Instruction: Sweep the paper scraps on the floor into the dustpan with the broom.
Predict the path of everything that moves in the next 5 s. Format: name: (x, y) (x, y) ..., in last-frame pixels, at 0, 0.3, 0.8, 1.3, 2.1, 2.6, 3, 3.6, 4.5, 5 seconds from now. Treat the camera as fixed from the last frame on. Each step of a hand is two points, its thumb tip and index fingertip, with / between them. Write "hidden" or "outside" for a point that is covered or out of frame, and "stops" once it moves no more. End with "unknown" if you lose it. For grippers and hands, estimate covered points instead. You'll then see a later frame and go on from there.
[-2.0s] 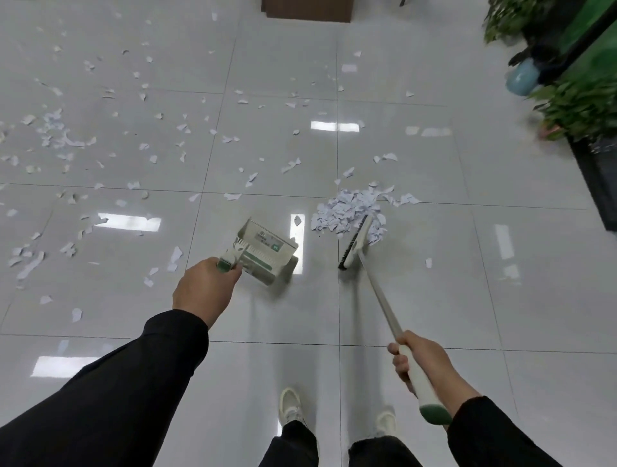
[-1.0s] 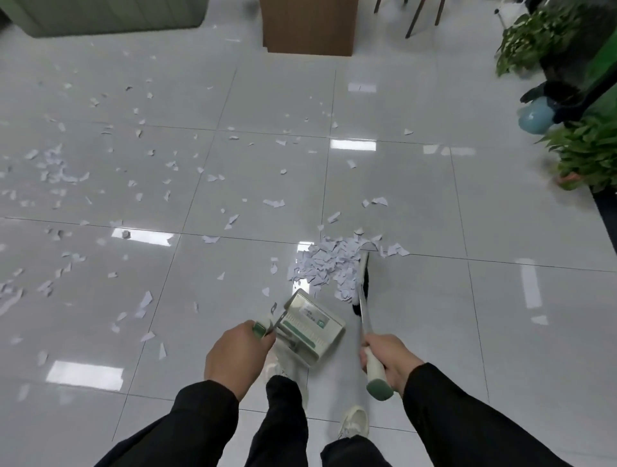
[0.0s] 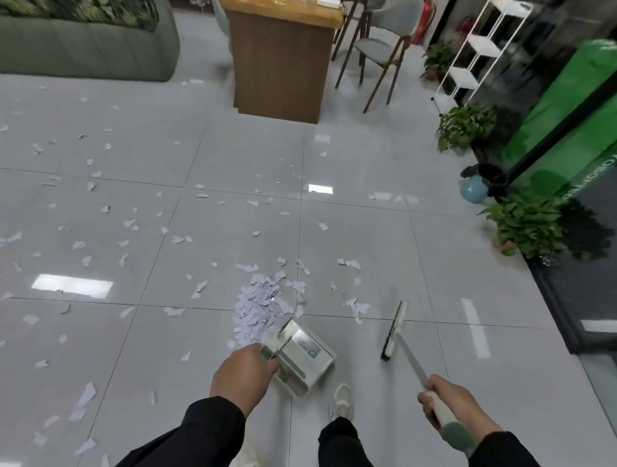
white and green broom: (413, 361) (408, 330) (381, 247) (345, 290) outside outside outside hidden outside hidden
white and green long-handled dustpan: (301, 357) (320, 318) (329, 283) (287, 370) outside outside outside hidden hidden hidden
left hand: (278, 354)/(268, 364) (298, 320)/(283, 335) (303, 291)/(296, 307) (254, 398)/(252, 425) outside outside outside unknown
right hand: (427, 392)/(423, 393) (414, 347)/(410, 346) (395, 260)/(400, 256) (372, 329)/(377, 326) outside outside outside unknown

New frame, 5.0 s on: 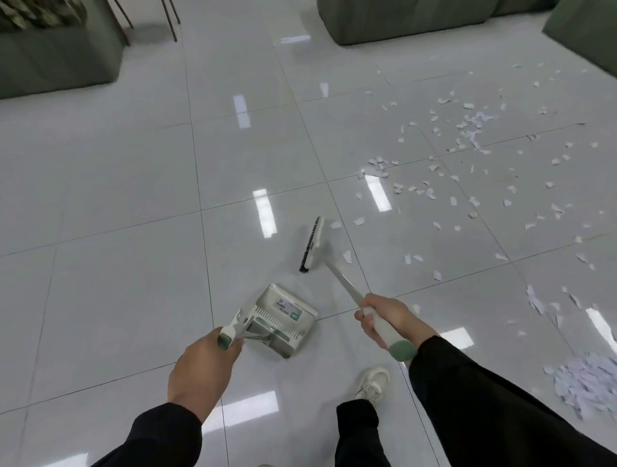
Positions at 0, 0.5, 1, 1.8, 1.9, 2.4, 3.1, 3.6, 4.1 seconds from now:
white and green broom: (347, 285) (481, 258) (532, 218) (434, 193) (457, 207) (581, 266) outside outside (555, 162)
white and green long-handled dustpan: (282, 321) (375, 252) (421, 200) (368, 145) (383, 152) (469, 219) (531, 283) (609, 274) (482, 136)
pile of white paper scraps: (588, 382) (588, 382) (588, 382) (588, 382) (588, 382) (588, 382) (588, 382) outside outside
left hand: (238, 335)/(231, 350) (341, 249)/(336, 261) (380, 189)/(371, 204) (348, 139)/(342, 143) (363, 143)/(357, 148) (438, 194)/(425, 198) (504, 255)/(491, 258) (564, 240)/(552, 237) (458, 122)/(448, 126)
right hand: (360, 309)/(359, 308) (507, 279)/(504, 284) (548, 238)/(545, 242) (443, 209)/(440, 214) (469, 228)/(464, 231) (597, 299)/(587, 302) outside outside (558, 183)/(554, 188)

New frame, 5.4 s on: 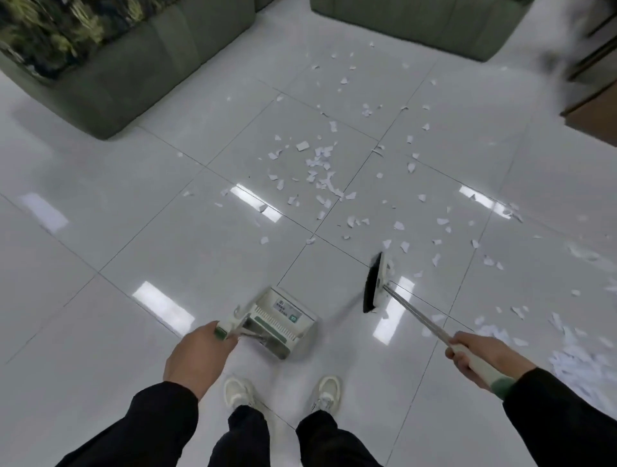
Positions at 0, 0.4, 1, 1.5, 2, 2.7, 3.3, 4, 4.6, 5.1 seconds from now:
white and green broom: (422, 319) (345, 260) (102, 168) (115, 141) (196, 144) (52, 60) (164, 71) outside outside (232, 11)
white and green long-handled dustpan: (279, 323) (229, 266) (21, 188) (16, 130) (83, 111) (8, 54) (65, 44) outside outside outside
left hand: (231, 333)/(222, 349) (178, 268)/(166, 277) outside outside (44, 102)/(32, 107) outside (42, 33)/(28, 33) outside outside outside
right hand: (450, 344)/(449, 348) (362, 290)/(362, 293) (111, 185)/(113, 191) (121, 155)/(124, 161) (192, 160)/(194, 166) (51, 72)/(53, 74) (158, 79)/(159, 84) outside outside/(181, 4) (221, 15)/(220, 20)

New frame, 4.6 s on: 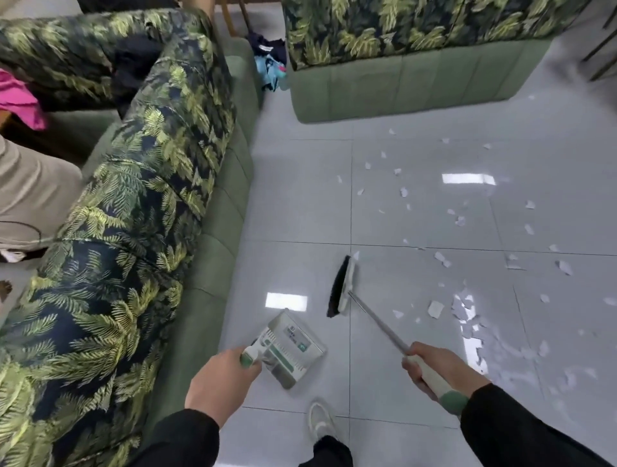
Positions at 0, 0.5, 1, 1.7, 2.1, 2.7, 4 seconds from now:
white and green broom: (384, 327) (529, 347) (450, 222) (596, 244) (468, 147) (338, 105) (394, 25)
white and green long-handled dustpan: (288, 349) (374, 300) (392, 232) (450, 187) (395, 148) (299, 91) (372, 23)
left hand: (258, 356)/(250, 373) (327, 289)/(316, 306) (359, 232)/(354, 242) (419, 172)/(405, 184) (357, 138)/(349, 145) (283, 89)/(277, 95) (356, 4)/(340, 19)
right hand: (406, 356)/(404, 361) (547, 382)/(545, 389) (461, 252)/(464, 254) outside (475, 168)/(475, 170) (344, 116)/(344, 119) (394, 36)/(394, 35)

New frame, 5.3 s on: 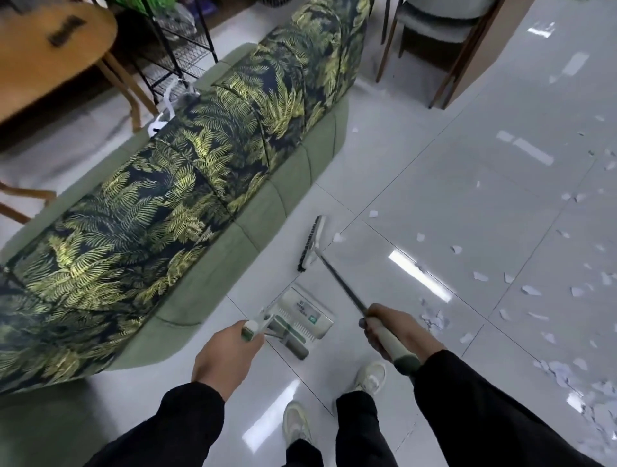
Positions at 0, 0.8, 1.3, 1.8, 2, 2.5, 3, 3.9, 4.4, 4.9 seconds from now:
white and green broom: (349, 292) (557, 273) (445, 174) (517, 188) (581, 197) outside (612, 244) outside (616, 203) outside
white and green long-handled dustpan: (299, 321) (407, 247) (385, 190) (415, 145) (467, 134) (599, 135) (616, 147) outside outside outside
left hand: (260, 329)/(251, 343) (367, 240)/(358, 246) (355, 179)/(343, 185) (395, 135)/(385, 142) (448, 117)/(437, 123) (584, 117)/(573, 116) outside/(612, 119) outside outside outside
right hand: (365, 316)/(364, 321) (582, 304)/(581, 312) (460, 197)/(458, 201) (532, 208)/(527, 214) (593, 217)/(586, 222) outside (579, 236)/(567, 232) (593, 147)/(593, 147) (576, 184)/(570, 184) outside

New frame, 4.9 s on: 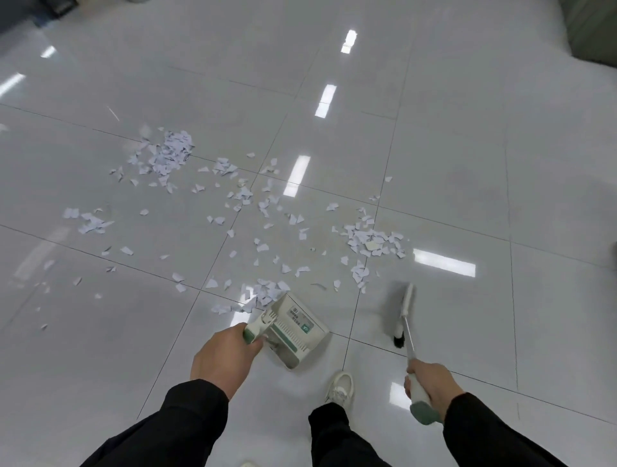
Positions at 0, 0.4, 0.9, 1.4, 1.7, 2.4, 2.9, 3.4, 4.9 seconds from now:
white and green broom: (410, 342) (359, 260) (446, 228) (459, 209) (417, 177) (462, 131) (371, 121) (321, 91) (305, 101)
white and green long-handled dustpan: (294, 330) (315, 268) (350, 207) (391, 179) (386, 181) (380, 132) (337, 113) (291, 105) (342, 130)
left hand: (262, 330)/(250, 347) (288, 271)/(283, 283) (328, 196)/(319, 205) (364, 178)/(359, 189) (362, 178)/(363, 190) (359, 140)/(357, 151) (320, 121)/(321, 125) (277, 113)/(281, 115) (361, 148)/(372, 148)
right hand: (411, 376)/(411, 378) (371, 284)/(372, 283) (451, 261)/(450, 259) (457, 232)/(457, 229) (433, 194)/(430, 195) (472, 147)/(473, 147) (373, 135)/(373, 136) (341, 99)/(340, 100) (331, 102)/(332, 103)

